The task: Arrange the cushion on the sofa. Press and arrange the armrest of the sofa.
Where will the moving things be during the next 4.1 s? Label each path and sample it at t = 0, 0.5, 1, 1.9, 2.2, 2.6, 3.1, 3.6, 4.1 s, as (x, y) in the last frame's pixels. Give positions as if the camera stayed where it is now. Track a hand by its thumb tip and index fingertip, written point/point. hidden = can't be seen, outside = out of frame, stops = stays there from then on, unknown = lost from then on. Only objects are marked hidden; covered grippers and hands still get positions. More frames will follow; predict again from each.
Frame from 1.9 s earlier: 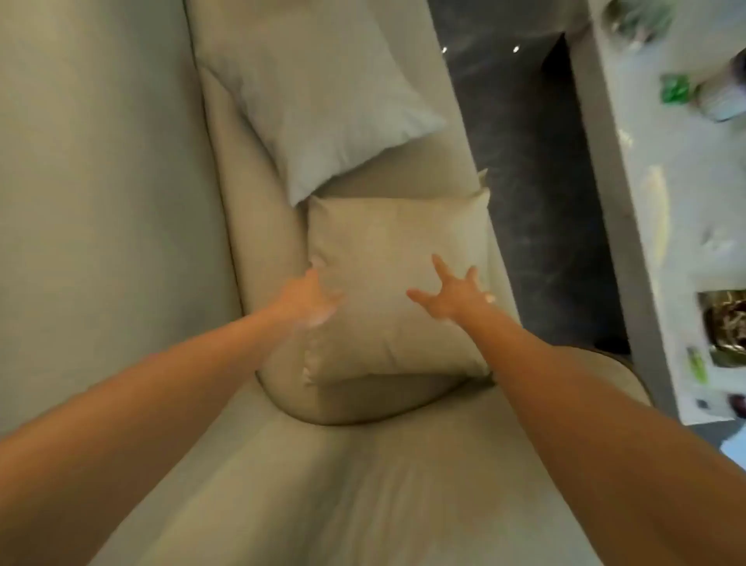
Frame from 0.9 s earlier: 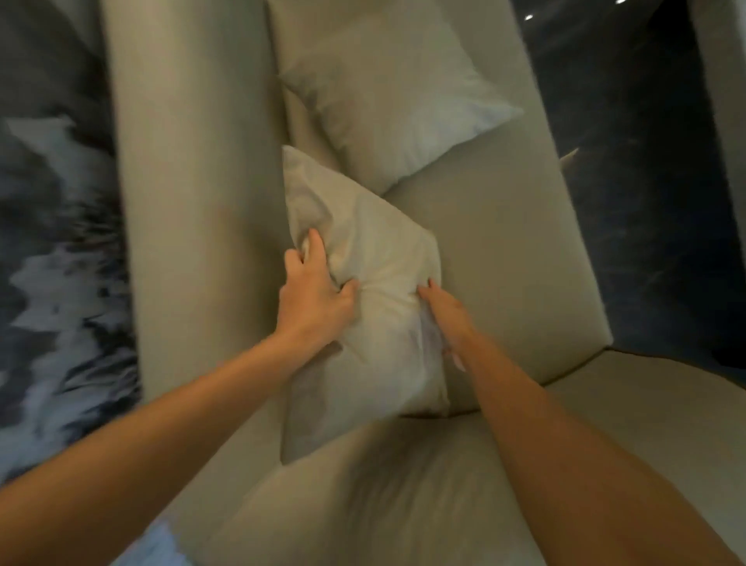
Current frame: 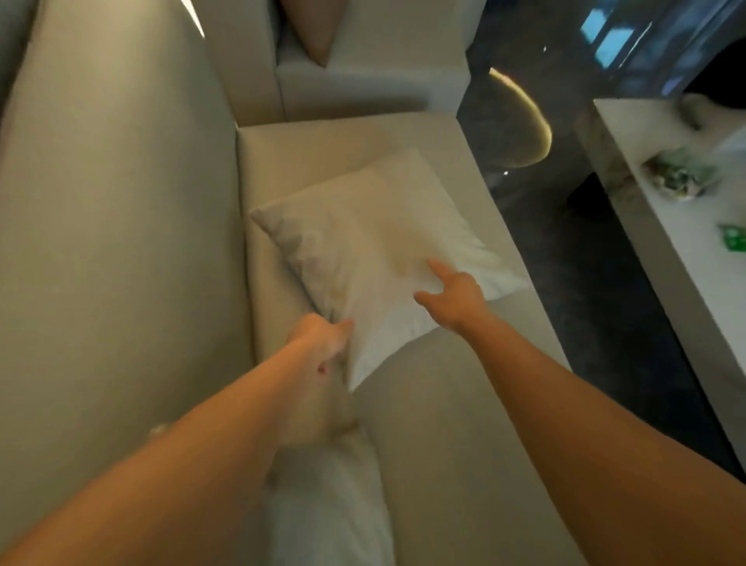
beige square cushion: (382, 251) (381, 252) (230, 215) (237, 196) stops
curved beige sofa: (431, 432) (431, 432) (431, 432) (431, 432) outside hidden outside outside outside
left hand: (355, 317)/(329, 340) (366, 296)/(344, 308) (176, 272)/(147, 253) outside outside unknown
right hand: (412, 289)/(430, 257) (407, 278)/(447, 255) (284, 274)/(308, 275) outside outside unknown

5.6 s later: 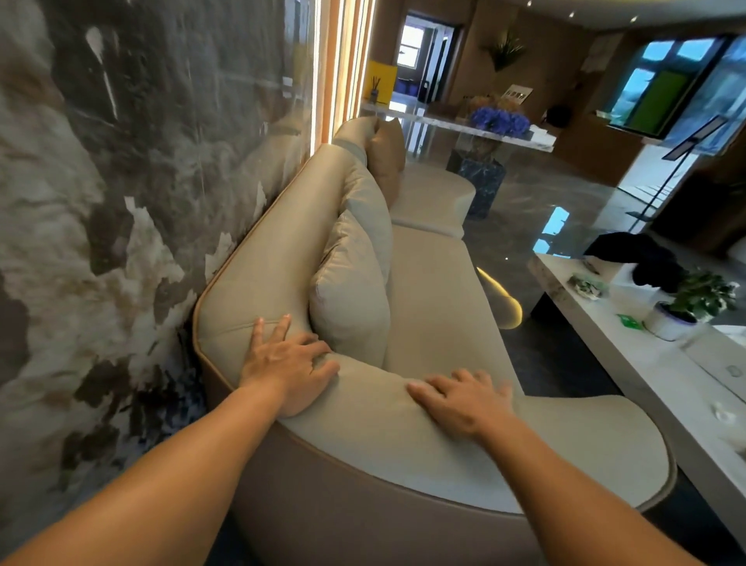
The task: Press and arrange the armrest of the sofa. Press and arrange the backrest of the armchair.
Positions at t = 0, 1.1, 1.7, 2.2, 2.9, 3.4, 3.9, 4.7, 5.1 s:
curved beige sofa: (420, 333) (442, 348) (449, 330) (457, 318) (472, 315) outside stops
left hand: (336, 357)/(334, 346) (325, 375)/(319, 353) (345, 351)/(338, 338) (363, 342)/(349, 334) (376, 320)/(363, 320) (384, 391)/(370, 359) outside/(653, 387) unknown
right hand: (414, 374)/(422, 381) (442, 435)/(466, 404) (449, 404)/(468, 376) (463, 386)/(476, 365) (473, 359)/(481, 345) (504, 431)/(496, 390) outside unknown

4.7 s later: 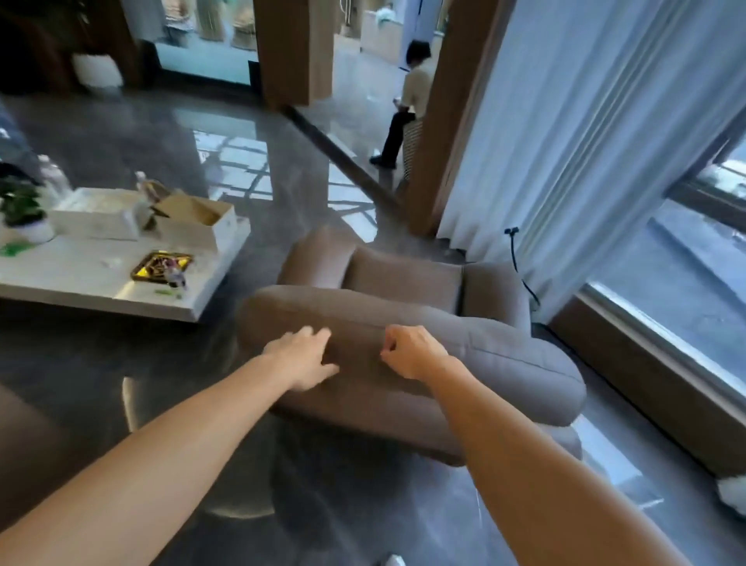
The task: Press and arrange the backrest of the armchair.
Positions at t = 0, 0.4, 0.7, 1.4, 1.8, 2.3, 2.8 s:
brown leather armchair: (402, 333) (450, 321) (461, 311) (562, 299) (588, 287) (621, 276) (647, 258)
left hand: (337, 365)/(326, 338) (426, 363)/(400, 318) (447, 367)/(430, 327) (573, 342)/(537, 314) (626, 323)/(588, 299) (656, 317)/(619, 296) (675, 321)/(648, 310)
right hand: (384, 354)/(385, 352) (440, 346)/(443, 328) (464, 351)/(463, 329) (576, 322)/(557, 305) (618, 300)/(593, 287) (641, 274)/(613, 266) (650, 261)/(617, 249)

